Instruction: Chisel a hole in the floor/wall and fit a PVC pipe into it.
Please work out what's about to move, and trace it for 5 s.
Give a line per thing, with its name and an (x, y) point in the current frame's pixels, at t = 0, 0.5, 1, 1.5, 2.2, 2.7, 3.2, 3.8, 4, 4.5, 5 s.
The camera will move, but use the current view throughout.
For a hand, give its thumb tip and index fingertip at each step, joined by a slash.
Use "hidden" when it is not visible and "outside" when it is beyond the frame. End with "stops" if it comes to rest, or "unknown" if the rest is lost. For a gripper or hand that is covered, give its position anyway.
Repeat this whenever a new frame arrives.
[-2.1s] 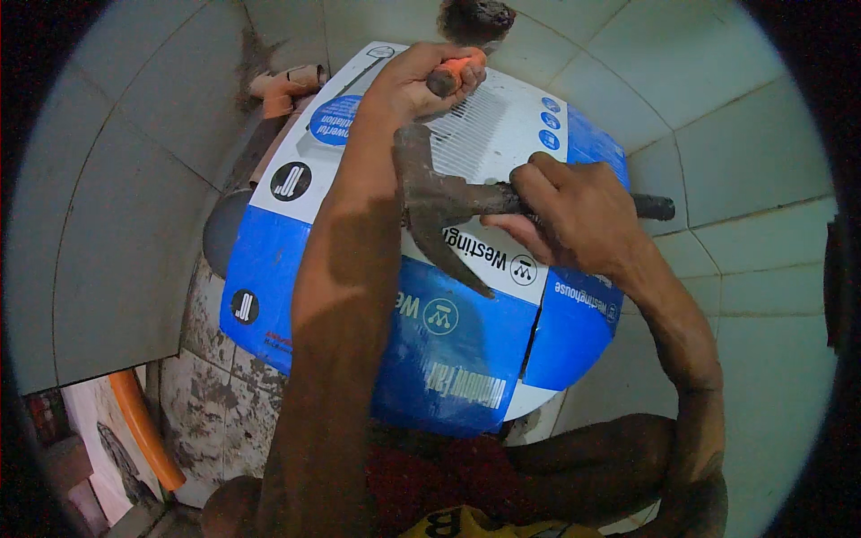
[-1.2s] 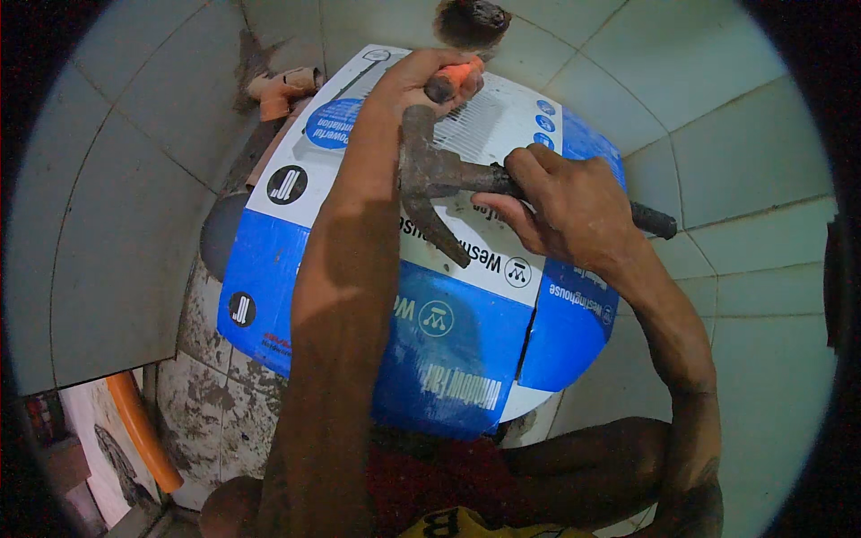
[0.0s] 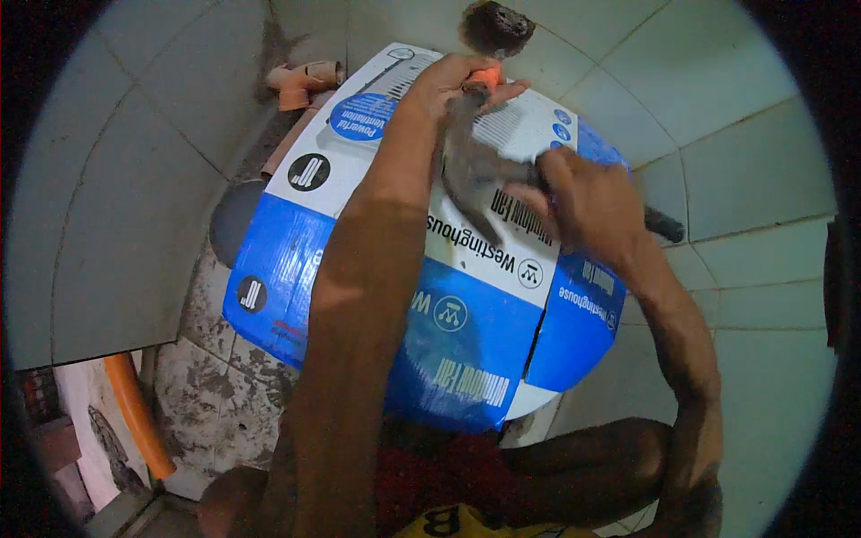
claw hammer with black handle: (519, 172) (513, 181) (428, 136) (353, 154) (399, 131) (421, 143) (410, 162) (408, 181) (431, 145) (389, 206) (425, 166)
orange-handled chisel: (488, 75) (482, 74) (472, 72) (444, 55) (473, 64) (457, 70) (453, 75) (456, 76) (460, 78) (456, 81) (467, 87)
left hand: (495, 59)/(501, 67) (482, 55)/(490, 62) (413, 34)/(433, 44) (363, 29)/(389, 35) (397, 39)/(415, 46) (387, 55)/(403, 62) (389, 61)/(407, 69) (396, 52)/(415, 62) (403, 52)/(421, 62) (395, 69)/(409, 72) (414, 69)/(428, 79)
right hand: (517, 202)/(557, 181) (512, 208)/(553, 184) (418, 170)/(470, 134) (332, 189)/(373, 142) (382, 158)/(419, 119) (412, 167)/(448, 143) (400, 188)/(440, 161) (393, 205)/(432, 163) (416, 174)/(450, 145) (375, 225)/(408, 186) (414, 186)/(448, 162)

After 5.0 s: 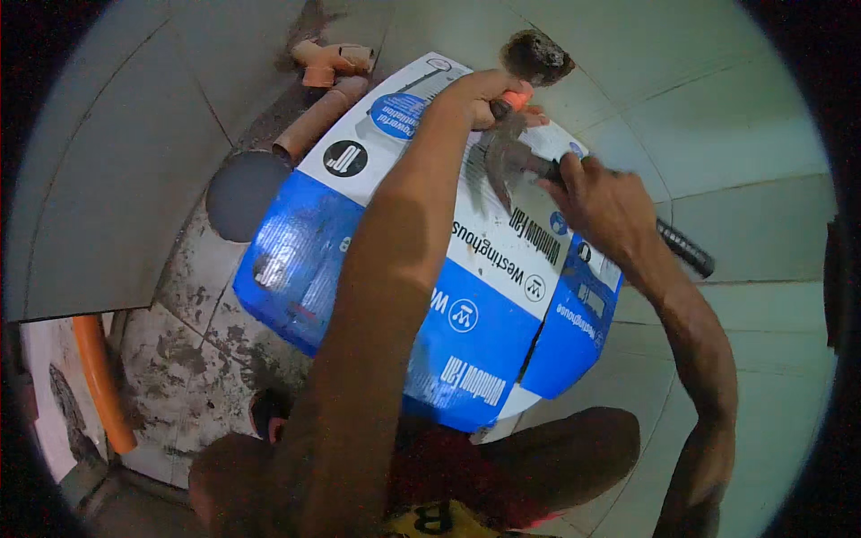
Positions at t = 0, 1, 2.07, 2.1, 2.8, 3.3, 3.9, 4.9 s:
claw hammer with black handle: (558, 174) (594, 219) (605, 221) (604, 220) (554, 258) stops
orange-handled chisel: (518, 97) (541, 68) (549, 221) (549, 223) (488, 247) stops
long orange PVC pipe: (98, 377) (98, 377) (98, 377) (98, 377) (53, 392) (64, 443) hidden (386, 254)
left hand: (532, 81)/(534, 92) (666, 105)/(656, 101) (602, 329)/(639, 256) (563, 348)/(607, 274) unknown
right hand: (548, 187)/(580, 177) (692, 238)/(699, 236) (666, 233)/(676, 239) (653, 235)/(664, 240) (115, 332)/(129, 319) unknown

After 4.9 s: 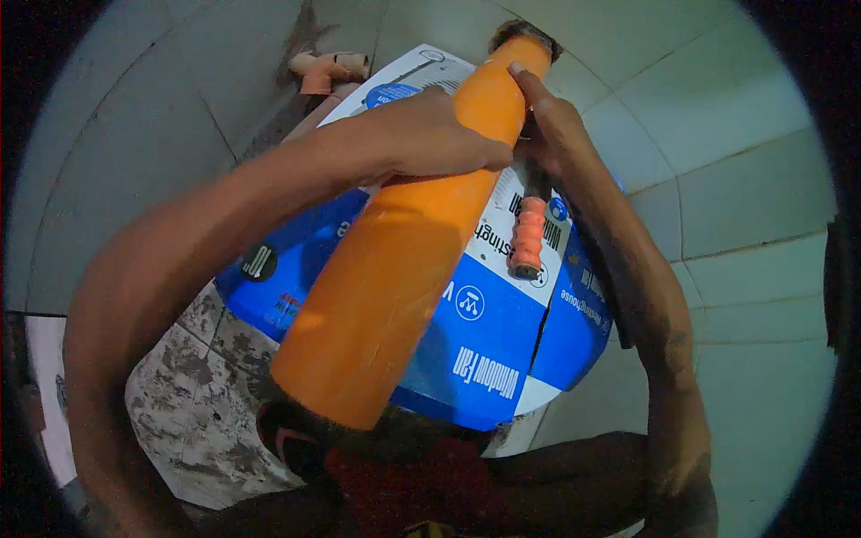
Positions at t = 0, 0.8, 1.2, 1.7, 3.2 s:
long orange PVC pipe: (430, 222) (409, 244) (397, 211) (374, 200) (414, 85)
left hand: (519, 165)/(458, 127) (481, 175)/(436, 152) (476, 156)/(455, 129) (346, 345)/(313, 253) (410, 195)/(408, 135)
right hand: (518, 68)/(507, 95) (504, 67)/(493, 90) (478, 64)/(469, 86) (463, 68)/(459, 82) (462, 41)/(451, 52)

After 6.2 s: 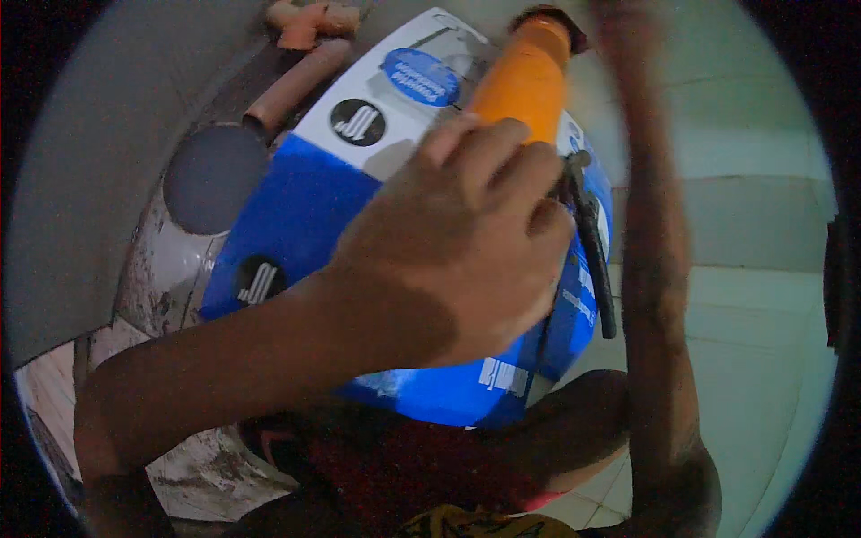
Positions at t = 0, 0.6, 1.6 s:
long orange PVC pipe: (521, 101) (764, 249) (759, 226)
left hand: (551, 271)/(568, 229) (721, 333)/(758, 296) (655, 393)/(745, 326)
right hand: outside (750, 125)/(718, 117) unknown

